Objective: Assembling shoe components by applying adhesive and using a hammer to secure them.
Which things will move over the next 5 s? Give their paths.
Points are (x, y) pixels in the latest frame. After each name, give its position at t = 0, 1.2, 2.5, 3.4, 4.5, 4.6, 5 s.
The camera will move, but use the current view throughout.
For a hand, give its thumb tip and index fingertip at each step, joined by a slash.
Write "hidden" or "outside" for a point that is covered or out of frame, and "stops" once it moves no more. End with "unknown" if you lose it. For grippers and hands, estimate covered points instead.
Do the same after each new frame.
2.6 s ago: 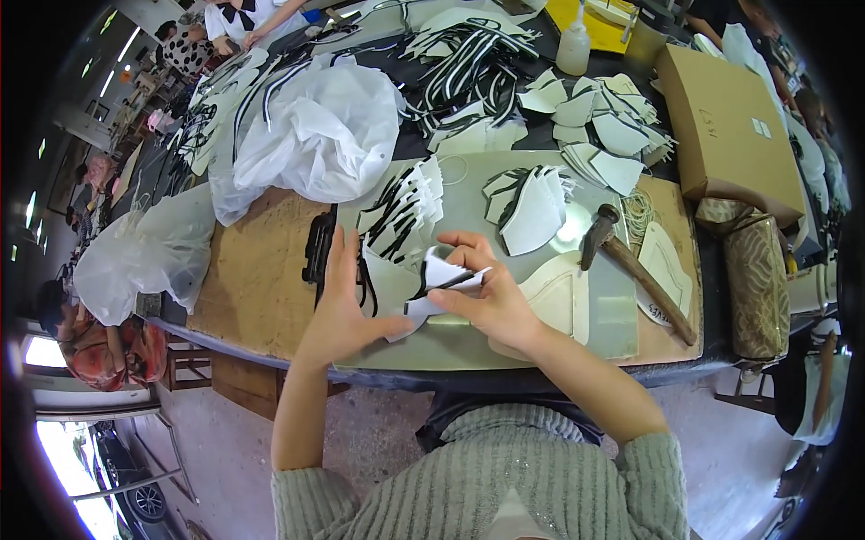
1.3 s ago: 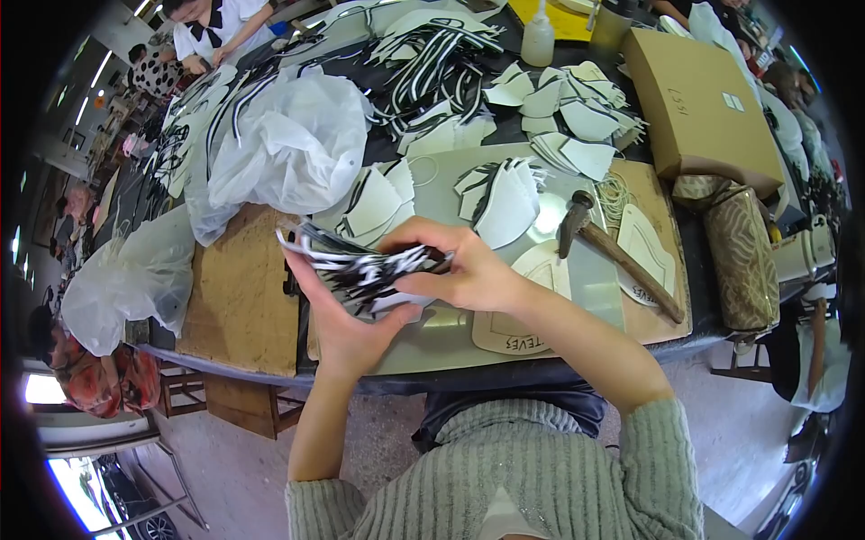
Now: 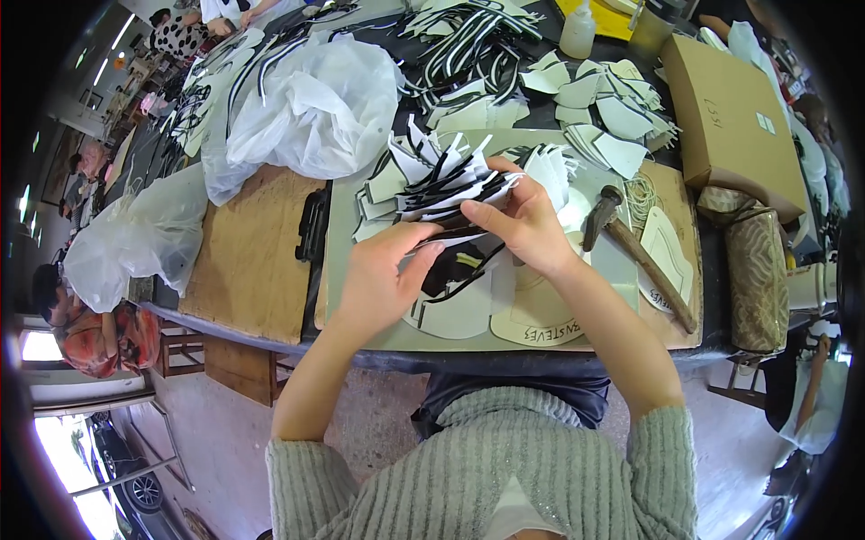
stack of black-and-white shoe pieces: (449, 192) (473, 218) (467, 200) (487, 222) (557, 177) (544, 183) (488, 209)
single shoe piece, black face and white back: (456, 269) (456, 269) (456, 269) (456, 269) (475, 271) (474, 253) (477, 250)
left hand: (441, 252)/(439, 233) (446, 240)/(449, 164) (483, 255)/(445, 157) (465, 270)/(459, 228) (460, 283)/(464, 254) (460, 267)/(457, 250) (469, 246)/(461, 241)
right hand: (465, 207)/(469, 169) (480, 188)/(449, 160) (464, 236)/(482, 137) (480, 211)/(497, 157) (565, 164)/(586, 135) (550, 176)/(575, 141) (487, 241)/(500, 160)

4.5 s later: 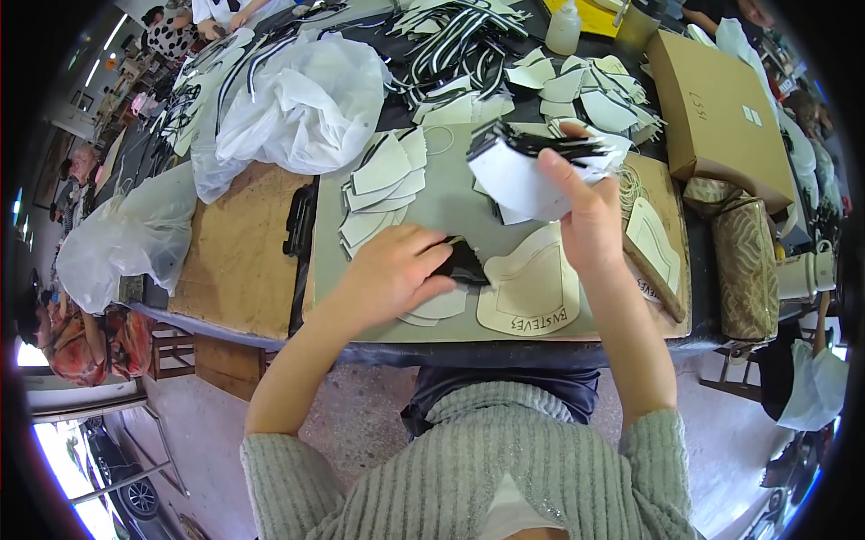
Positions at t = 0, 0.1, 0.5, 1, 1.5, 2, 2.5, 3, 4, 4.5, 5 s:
stack of black-and-white shoe pieces: (538, 167) (525, 174) (470, 200) (474, 193) (448, 206) (453, 221) (447, 239) (447, 252) (437, 256) (441, 253) (441, 249)
fanned pile of white shoe pieces: (383, 185) (383, 185) (383, 185) (383, 185) (383, 185) (383, 185) (405, 184) (387, 181) (403, 182) (363, 182) (363, 182)
single shoe piece, black face and white back: (459, 262) (458, 243) (461, 241) hidden hidden hidden hidden hidden hidden hidden hidden
white shoe piece with black trim: (435, 305) (435, 305) (435, 305) (434, 285) (442, 249) hidden hidden hidden hidden hidden hidden
left hand: (445, 274)/(448, 245) (444, 257)/(441, 241) (453, 237)/(445, 232) (424, 307)/(406, 263) (432, 259)/(419, 240) (446, 282)/(425, 184) (408, 196)/(381, 157) (429, 232)/(423, 208) (415, 185)/(391, 154) (428, 230)/(435, 200) (409, 206)/(406, 176)
right hand: (544, 154)/(566, 127) (531, 166)/(556, 134) (470, 230)/(482, 153) (470, 218)/(489, 154) (454, 240)/(461, 164) (441, 266)/(442, 172) (456, 279)/(441, 212) (458, 291)/(429, 220) (453, 299)/(439, 188) (449, 301)/(433, 221) (451, 298)/(444, 173)

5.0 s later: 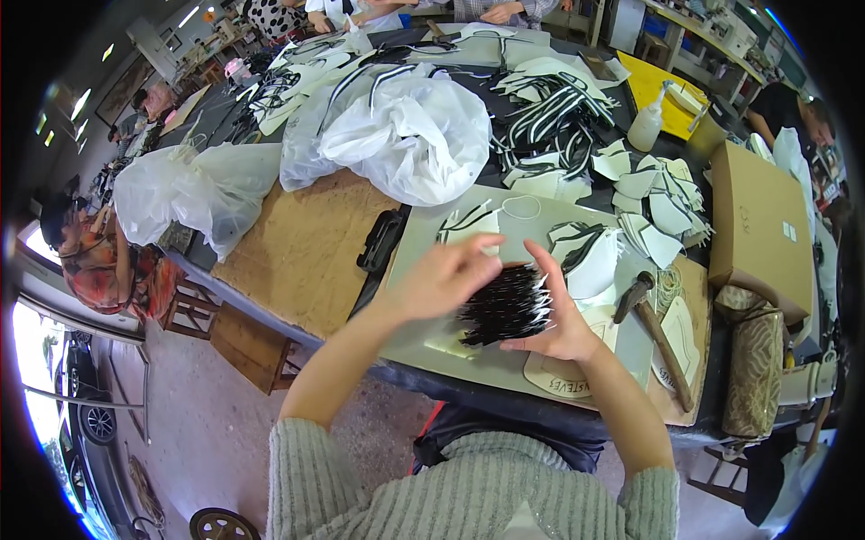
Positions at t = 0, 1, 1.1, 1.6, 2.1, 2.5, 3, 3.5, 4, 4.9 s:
stack of black-and-white shoe pieces: (506, 305) (500, 313) (501, 308) (501, 305) (500, 311) (499, 305) (500, 303) (501, 303) (500, 304) (512, 284)
fanned pile of white shoe pieces: (468, 225) (468, 225) (468, 225) (458, 253) (457, 245) (455, 257) (446, 268) hidden hidden hidden
left hand: (489, 261)/(489, 233) (487, 279)/(487, 282) (473, 264)/(471, 268) (454, 257)/(444, 238) (484, 269)/(485, 271) (448, 272)/(429, 247) (455, 271)/(443, 238) (439, 244)/(443, 235) (451, 241)/(466, 215) (500, 328)/(500, 241)
right hand: (502, 350)/(525, 240) (499, 354)/(505, 272) (498, 353)/(503, 272) (501, 350)/(507, 267) (499, 349)/(511, 268) (498, 346)/(526, 242) (502, 351)/(513, 254) (503, 348)/(512, 256) (504, 350)/(510, 264) (497, 347)/(542, 220)

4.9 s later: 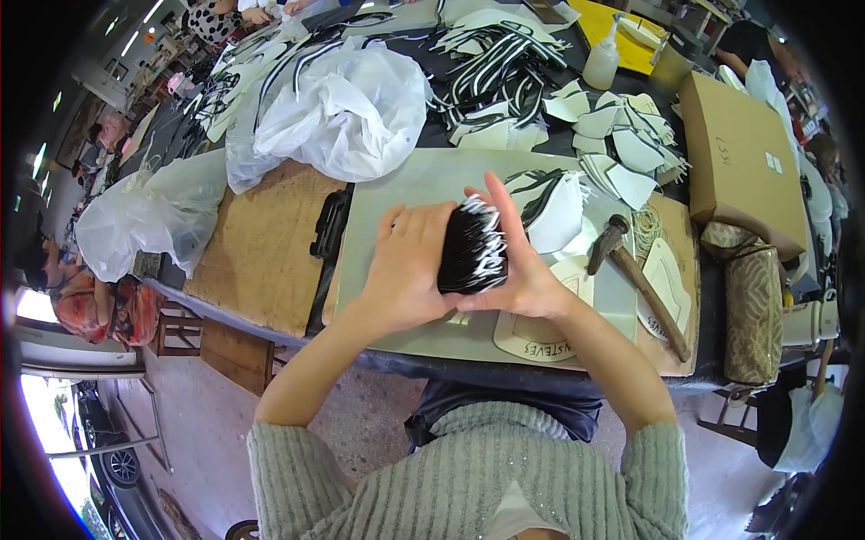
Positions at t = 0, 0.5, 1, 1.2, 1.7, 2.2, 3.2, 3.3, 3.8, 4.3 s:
stack of black-and-white shoe pieces: (469, 247) (446, 237) (367, 239) (391, 232) (427, 259) (460, 279) (470, 268) (463, 279) stops
left hand: (466, 295)/(450, 203) (470, 290)/(446, 220) (338, 250)/(372, 202) (390, 261)/(405, 209) (471, 290)/(437, 225) (468, 301)/(422, 242) (480, 294)/(441, 251) (477, 291)/(434, 243) (475, 308)/(423, 256) (481, 307)/(443, 235)
right hand: (461, 317)/(492, 174) (480, 218)/(479, 176) (492, 238)/(487, 211) (470, 232)/(464, 202) (491, 213)/(461, 204) (513, 216)/(466, 222) (503, 185)/(489, 202) (503, 193)/(491, 217) (514, 201)/(480, 203) (521, 214)/(498, 229)

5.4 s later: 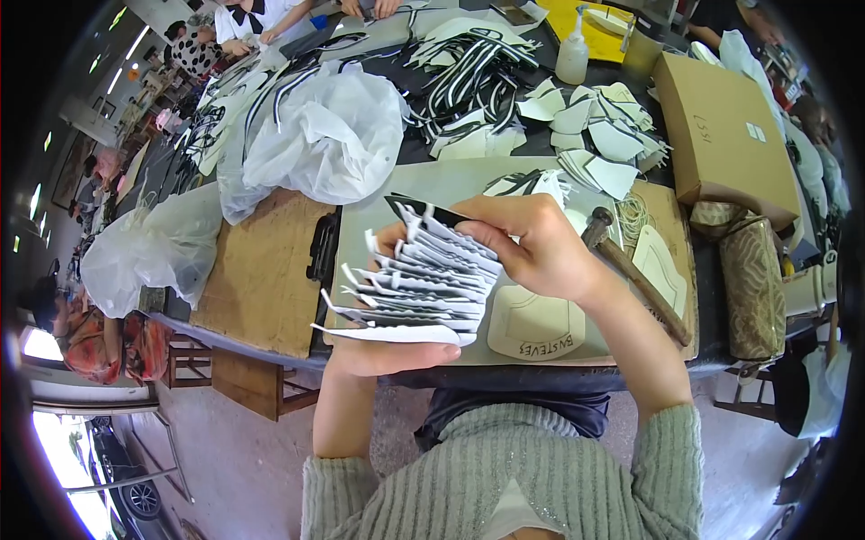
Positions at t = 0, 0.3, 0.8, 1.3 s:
stack of black-and-white shoe pieces: (422, 279) (428, 281) (399, 242) (396, 238)
left hand: (450, 361)/(420, 227) (463, 347)/(394, 205) (356, 277)/(399, 212) (410, 282)/(404, 214)
right hand: (470, 234)/(455, 220) (475, 234)/(455, 228) (497, 198)/(438, 193) (437, 285)/(449, 189)

